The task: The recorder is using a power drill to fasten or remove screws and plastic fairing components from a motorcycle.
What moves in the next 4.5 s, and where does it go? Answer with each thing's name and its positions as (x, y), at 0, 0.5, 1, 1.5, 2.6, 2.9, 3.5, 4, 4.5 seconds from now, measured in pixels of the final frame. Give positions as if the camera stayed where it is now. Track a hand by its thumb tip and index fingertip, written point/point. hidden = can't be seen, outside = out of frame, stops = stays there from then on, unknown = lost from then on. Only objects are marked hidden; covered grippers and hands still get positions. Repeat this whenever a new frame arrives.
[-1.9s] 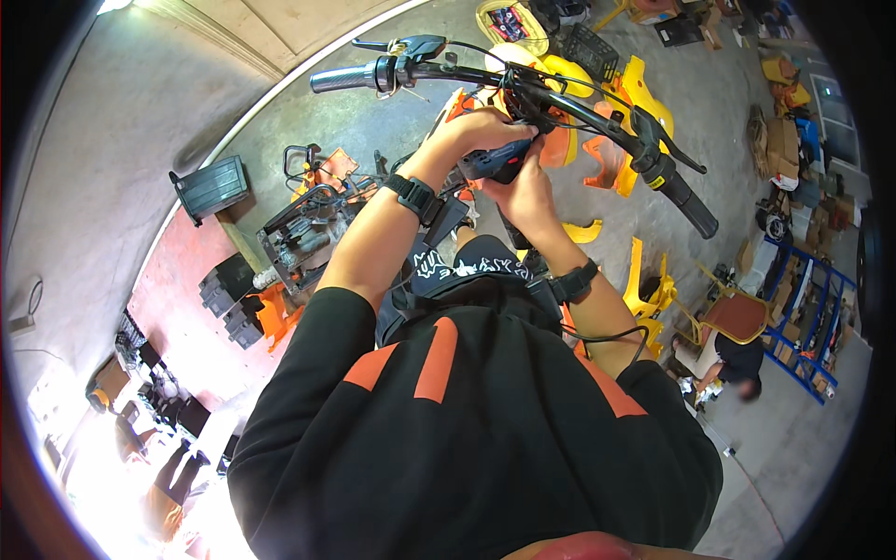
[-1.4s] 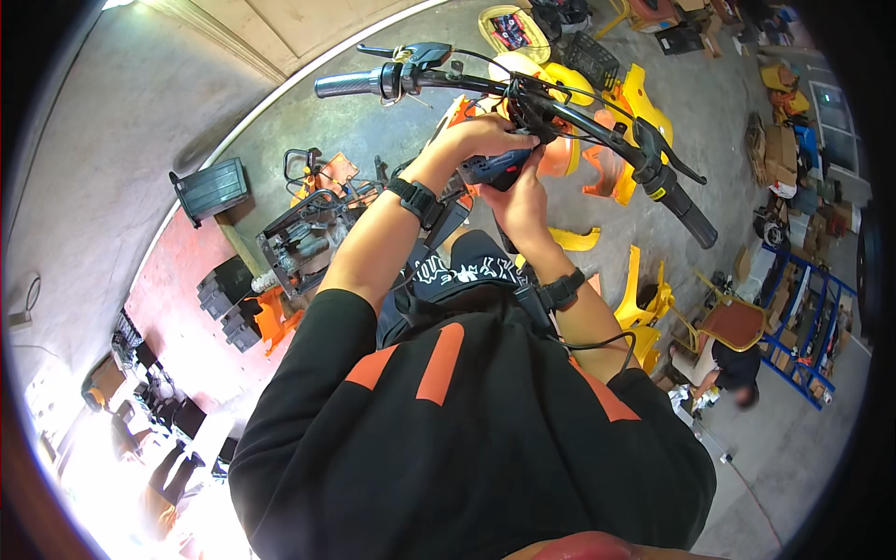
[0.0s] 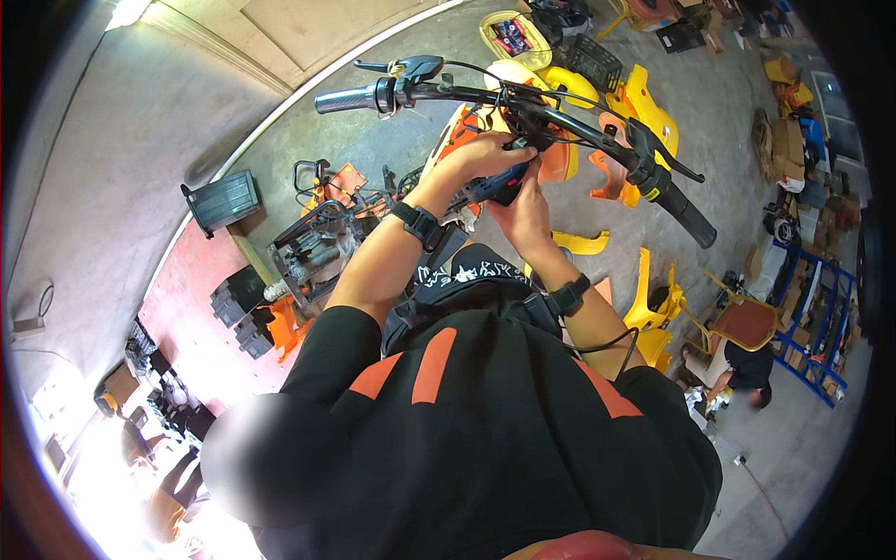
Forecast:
blue cordless power drill: (501, 182) (501, 184) (507, 200) (493, 254) (498, 492) (555, 457) (600, 448) (609, 453) (598, 453)
left hand: (533, 154)/(514, 145) (539, 152)/(522, 141) (534, 141)/(538, 142) (479, 156)/(496, 166) (332, 552)/(379, 535) (437, 546)/(503, 512) (593, 545)/(579, 490) (598, 540)/(590, 495) (579, 554)/(576, 498)
right hand: (492, 199)/(546, 152) (491, 204)/(544, 154) (508, 238)/(541, 178) (516, 282)/(507, 209) (541, 452)/(458, 403) (583, 424)/(496, 370) (575, 415)/(542, 396) (571, 422)/(544, 404) (564, 416)/(534, 397)

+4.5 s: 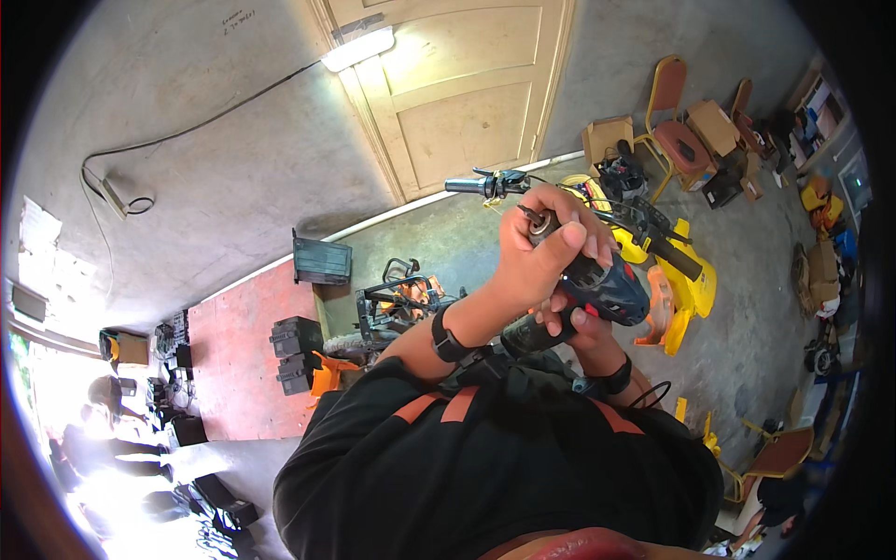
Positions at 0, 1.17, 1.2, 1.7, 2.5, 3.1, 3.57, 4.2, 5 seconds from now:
blue cordless power drill: (598, 283) (527, 318) (527, 318) (534, 317) (552, 304) (554, 309) (560, 287) (553, 284) (560, 263)
left hand: (579, 232)/(571, 228) (515, 242)/(510, 259) (515, 243)/(511, 259) (520, 244)/(517, 256) (528, 203)/(525, 225) (538, 211)/(539, 227) (561, 277)/(562, 256) (550, 278)/(558, 254) (553, 264)/(563, 247)
right hand: (579, 318)/(558, 301) (544, 319)/(537, 287) (543, 322)/(537, 287) (542, 327)/(535, 283) (550, 304)/(543, 300) (541, 323)/(546, 279) (542, 311)/(560, 260) (540, 297)/(562, 253) (554, 277)/(586, 235)

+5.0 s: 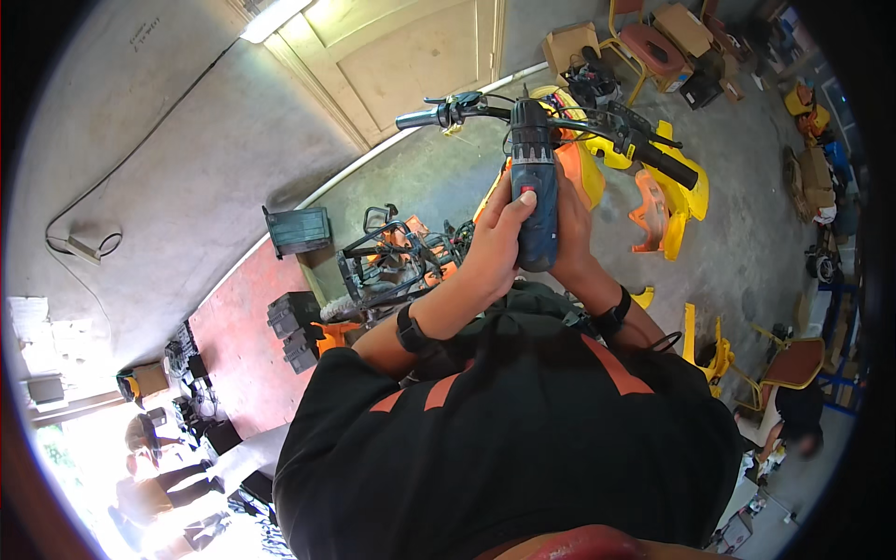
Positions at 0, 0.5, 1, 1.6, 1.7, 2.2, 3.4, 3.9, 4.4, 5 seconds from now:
blue cordless power drill: (533, 190) (539, 214) (516, 244) (514, 258) (518, 249) (533, 219) (537, 185) stops
left hand: (525, 193)/(535, 171) (463, 149)/(513, 142) (457, 168)/(507, 167) (497, 189)/(506, 192) (506, 184)/(516, 193) (535, 189)/(540, 216) (539, 166)/(535, 176) (540, 162)/(537, 170) stops
right hand: (530, 206)/(558, 154) (522, 231)/(526, 202) (495, 260)/(499, 235) (511, 274)/(522, 227) (516, 268)/(528, 215) (545, 253)/(553, 197) (529, 206)/(559, 171) stops

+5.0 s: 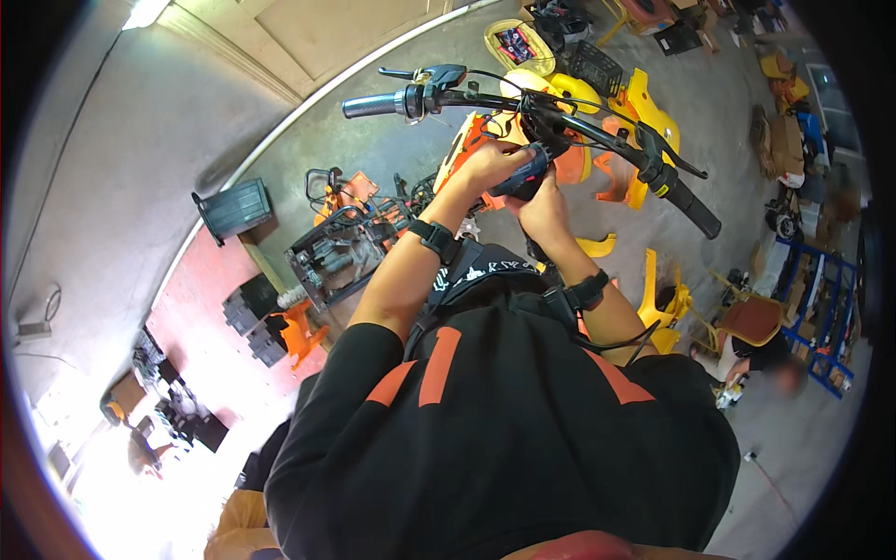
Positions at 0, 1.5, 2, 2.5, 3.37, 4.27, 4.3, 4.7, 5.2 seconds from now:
blue cordless power drill: (524, 175) (506, 171) (510, 169) (506, 170) (515, 176) stops
left hand: (532, 154)/(524, 154) (544, 140)/(547, 140) (544, 131)/(543, 149) (533, 135)/(538, 137) (552, 139)/(562, 134) (558, 155)/(569, 143) (558, 155)/(569, 144) stops

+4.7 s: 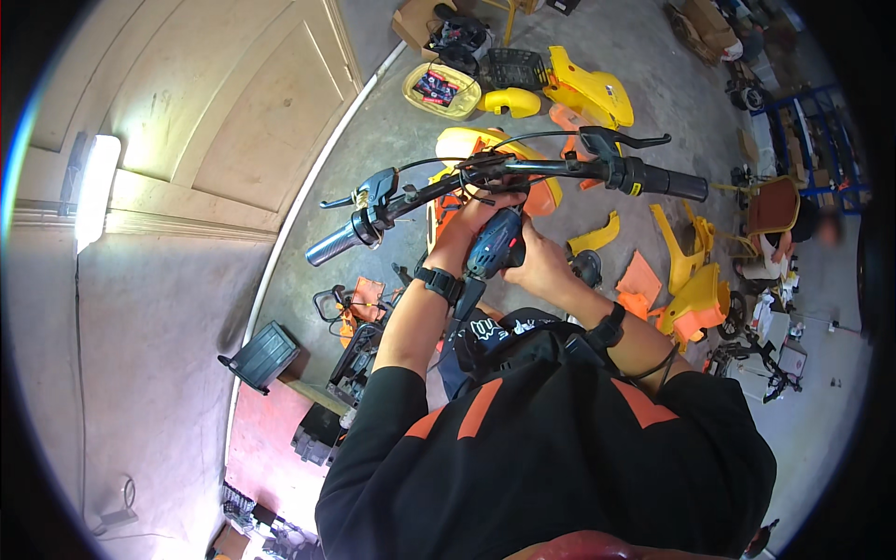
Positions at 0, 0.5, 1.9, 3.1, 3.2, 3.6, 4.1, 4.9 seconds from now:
right hand: (507, 271)/(526, 208) (500, 271)/(524, 207) (505, 271)/(525, 211) (498, 269)/(520, 214) (499, 269)/(521, 215) (500, 271)/(521, 217) (502, 274)/(523, 219) (529, 281)/(534, 222)

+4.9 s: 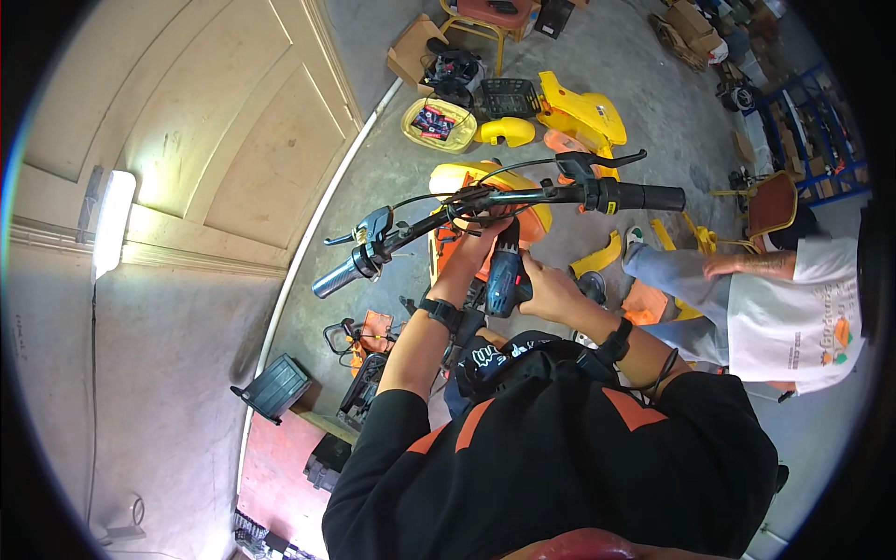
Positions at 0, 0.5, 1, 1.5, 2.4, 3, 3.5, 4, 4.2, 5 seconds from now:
blue cordless power drill: (505, 274) (592, 304) hidden hidden hidden hidden hidden hidden hidden (609, 259)
left hand: (512, 219)/(510, 199) (508, 198)/(503, 192) (511, 206)/(507, 202) (479, 214)/(470, 205) (508, 447)/(514, 443) (488, 446)/(500, 436) (503, 442)/(507, 438) (463, 460)/(463, 454) (486, 452)/(491, 443) (455, 424)/(457, 423)
right hand: (524, 305)/(526, 248) (611, 334)/(609, 280) (583, 266)/(565, 237) (518, 251)/(486, 238) (509, 270)/(483, 263) (488, 290)/(463, 289) (474, 295)/(451, 295) (558, 250)/(539, 247) (578, 251)/(561, 249) (614, 276)/(609, 269)

